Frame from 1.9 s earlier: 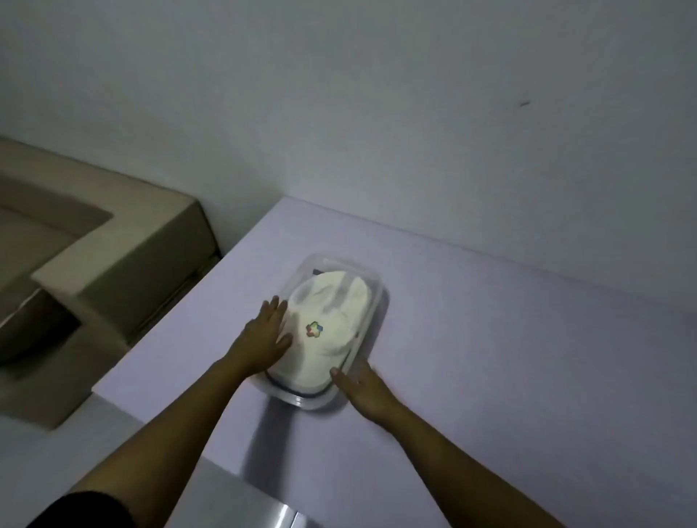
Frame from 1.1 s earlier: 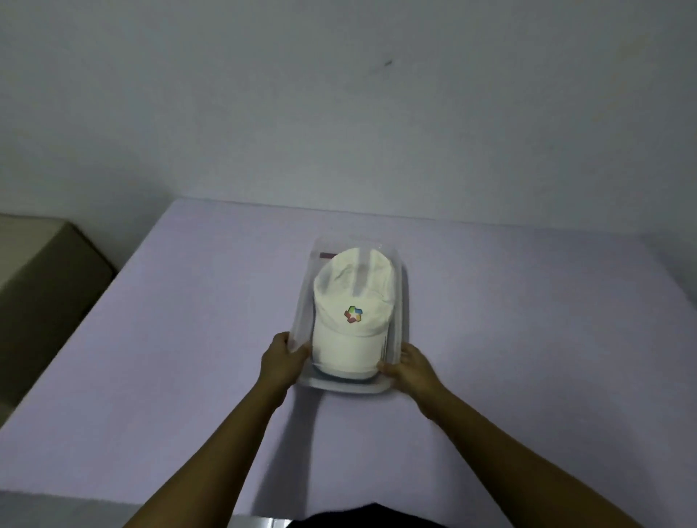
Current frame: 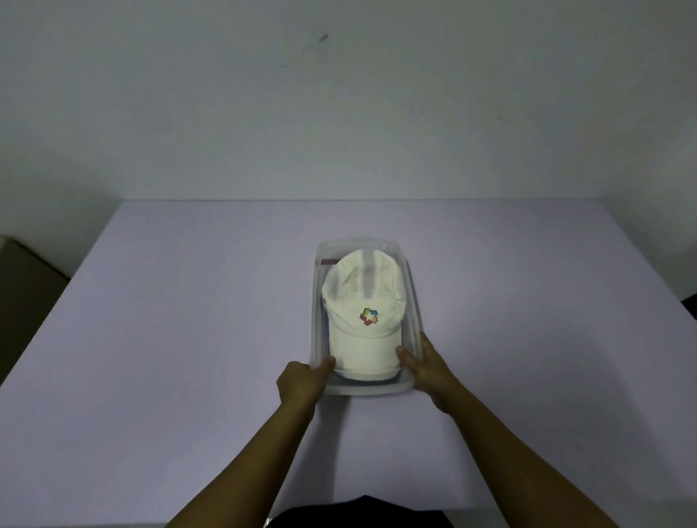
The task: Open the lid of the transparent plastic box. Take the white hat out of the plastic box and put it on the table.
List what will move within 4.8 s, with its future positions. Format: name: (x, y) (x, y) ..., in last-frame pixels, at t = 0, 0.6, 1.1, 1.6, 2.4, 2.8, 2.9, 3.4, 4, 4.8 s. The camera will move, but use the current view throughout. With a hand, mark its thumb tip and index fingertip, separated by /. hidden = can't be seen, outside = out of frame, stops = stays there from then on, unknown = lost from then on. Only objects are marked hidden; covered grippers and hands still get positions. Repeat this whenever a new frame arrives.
transparent plastic lid: (366, 315) (366, 314) (350, 294) (252, 315) (268, 324) stops
white cap with colorful logo: (365, 315) (365, 315) (365, 315) (365, 315) (365, 315) (365, 315) (363, 314) (361, 311) (383, 261) (445, 267)
left hand: (332, 354)/(317, 375) (331, 351)/(303, 362) (306, 337)/(292, 323) (196, 351)/(189, 337) (220, 360)/(222, 355) (255, 335)/(234, 323) (292, 318)/(275, 300) (322, 322)/(308, 301) (318, 330)/(306, 303) (318, 329)/(304, 303)
right hand: (396, 342)/(417, 329) (397, 342)/(410, 328) (419, 331)/(417, 332) (409, 363)/(419, 332) (408, 364)/(419, 332) (377, 367)/(374, 319) (361, 378)/(354, 321) (370, 381)/(351, 314) (414, 307)/(395, 271) (467, 317)/(441, 287)

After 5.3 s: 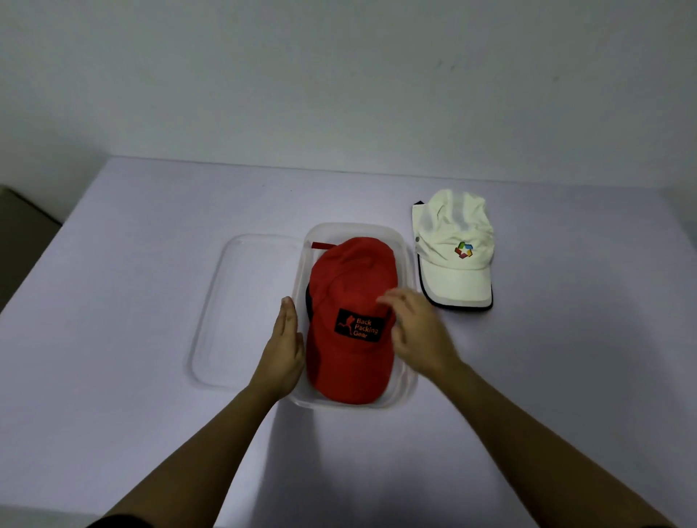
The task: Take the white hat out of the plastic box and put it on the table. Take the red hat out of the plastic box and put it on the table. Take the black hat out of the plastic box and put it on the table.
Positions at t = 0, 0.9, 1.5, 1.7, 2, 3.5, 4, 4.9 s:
red cap with black patch: (352, 319) (358, 284) (468, 290) (544, 324) (589, 362) stops
black cap with maroon brim: hidden (340, 318) (340, 318) (340, 318) (340, 318) (355, 284) (494, 340) (481, 358)
left hand: (298, 331)/(286, 296) (296, 276)/(301, 281) (416, 268)/(441, 293) (522, 316)/(523, 313) (597, 389)/(556, 340) (331, 296)/(328, 279) (474, 356)/(450, 328) (476, 430)/(491, 369)
right hand: (402, 328)/(381, 295) (350, 356)/(353, 311) (505, 353)/(549, 309) (594, 382)/(612, 344) (622, 389)/(625, 360) (361, 277)/(383, 251) (521, 369)/(559, 323) (528, 391)/(525, 346)

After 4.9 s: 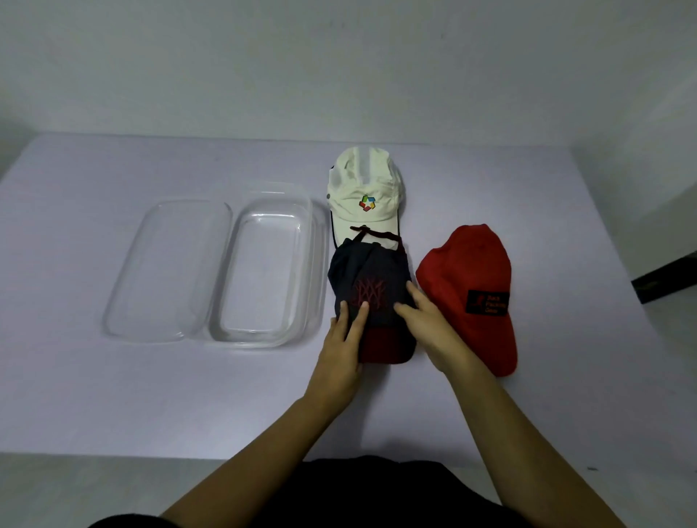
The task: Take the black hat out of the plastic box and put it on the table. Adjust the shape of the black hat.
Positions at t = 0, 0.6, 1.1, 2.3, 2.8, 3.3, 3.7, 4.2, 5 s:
black cap with maroon brim: (371, 296) (369, 277) (382, 279) (371, 270) (386, 268) (387, 268) (377, 257) (377, 269) (367, 280)
left hand: (352, 353)/(358, 296) (354, 325)/(375, 289) (346, 319)/(359, 269) (329, 309)/(357, 259) (351, 304)/(374, 268) (367, 301)/(387, 264) (357, 298)/(363, 241) (321, 248)/(316, 210) (352, 193)/(374, 199)
right hand: (398, 316)/(404, 280) (405, 342)/(415, 287) (415, 339)/(425, 278) (400, 324)/(390, 260) (413, 310)/(424, 265) (411, 307)/(420, 259) (399, 316)/(404, 247) (401, 327)/(372, 260) (409, 265)/(415, 228)

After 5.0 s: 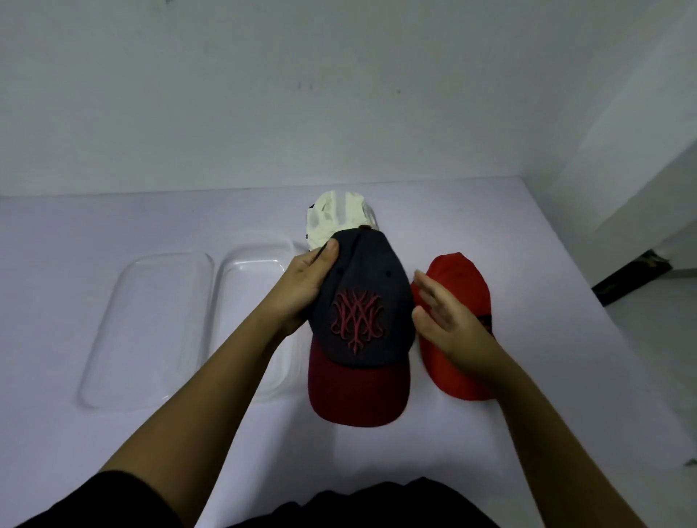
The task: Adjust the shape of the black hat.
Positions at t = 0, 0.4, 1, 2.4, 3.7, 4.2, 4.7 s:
black cap with maroon brim: (360, 321) (383, 336) (369, 337) (365, 338) (366, 343) (362, 339) (364, 335)
left hand: (340, 241)/(361, 245) (357, 261)/(371, 272) (345, 284)/(344, 293) (331, 308)/(340, 312) (324, 299)/(325, 313) (324, 290)/(326, 295) (325, 283)/(324, 289)
right hand: (404, 308)/(402, 269) (391, 300)/(381, 279) (392, 311)/(392, 302) (383, 308)/(386, 317) (397, 308)/(393, 311) (399, 299)/(394, 304) (392, 287)/(390, 281)

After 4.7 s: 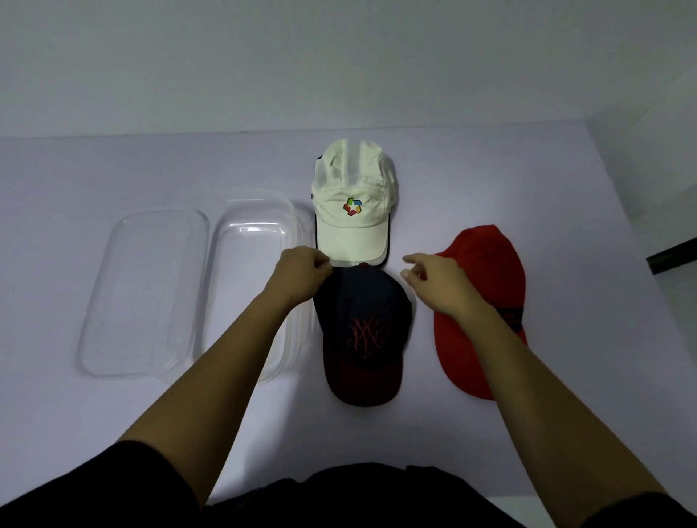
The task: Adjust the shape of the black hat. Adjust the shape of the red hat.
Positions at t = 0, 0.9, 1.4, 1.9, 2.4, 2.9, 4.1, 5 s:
red cap with black patch: (485, 307) (482, 304) (505, 286) (537, 267) (524, 277) (524, 273) (535, 356) (521, 375)
left hand: (326, 260)/(326, 264) (469, 357)/(457, 313) (463, 334)/(439, 259) (507, 338)/(480, 276) (511, 395)/(475, 271) (508, 381)/(467, 263) (521, 244)/(535, 247) (491, 247)/(511, 261)
right hand: (405, 268)/(404, 258) (506, 374)/(530, 335) (536, 348)/(578, 297) (540, 329)/(561, 288) (535, 343)/(588, 282) (522, 349)/(576, 286) (619, 278)/(541, 281) (652, 280)/(570, 287)

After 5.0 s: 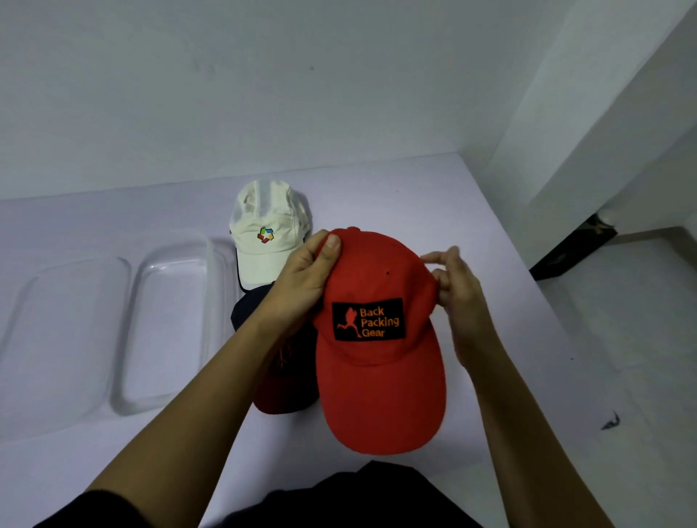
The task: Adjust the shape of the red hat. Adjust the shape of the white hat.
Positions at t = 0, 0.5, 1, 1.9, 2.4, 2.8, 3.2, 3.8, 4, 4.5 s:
white cap with colorful logo: (269, 234) (269, 234) (269, 234) (269, 234) (269, 234) (269, 234) (269, 234) (269, 234) (263, 223) (259, 207)
red cap with black patch: (378, 335) (374, 339) (399, 345) (394, 344) (381, 320) (382, 323) (383, 320) (377, 328) stops
left hand: (340, 237)/(360, 247) (345, 237)/(358, 255) (372, 295)/(381, 297) (360, 297)/(362, 306) (332, 284)/(345, 291) (341, 301)/(339, 305) (341, 292)/(337, 289) (246, 254)/(252, 246) (237, 255)/(246, 238) (261, 257)/(250, 218)
right hand: (452, 244)/(411, 263) (457, 251)/(406, 284) (471, 263)/(425, 301) (403, 294)/(397, 302) (414, 272)/(405, 275) (412, 294)/(405, 288) (421, 290)/(416, 285) (303, 252)/(294, 243) (294, 266)/(276, 234) (276, 255)/(276, 214)

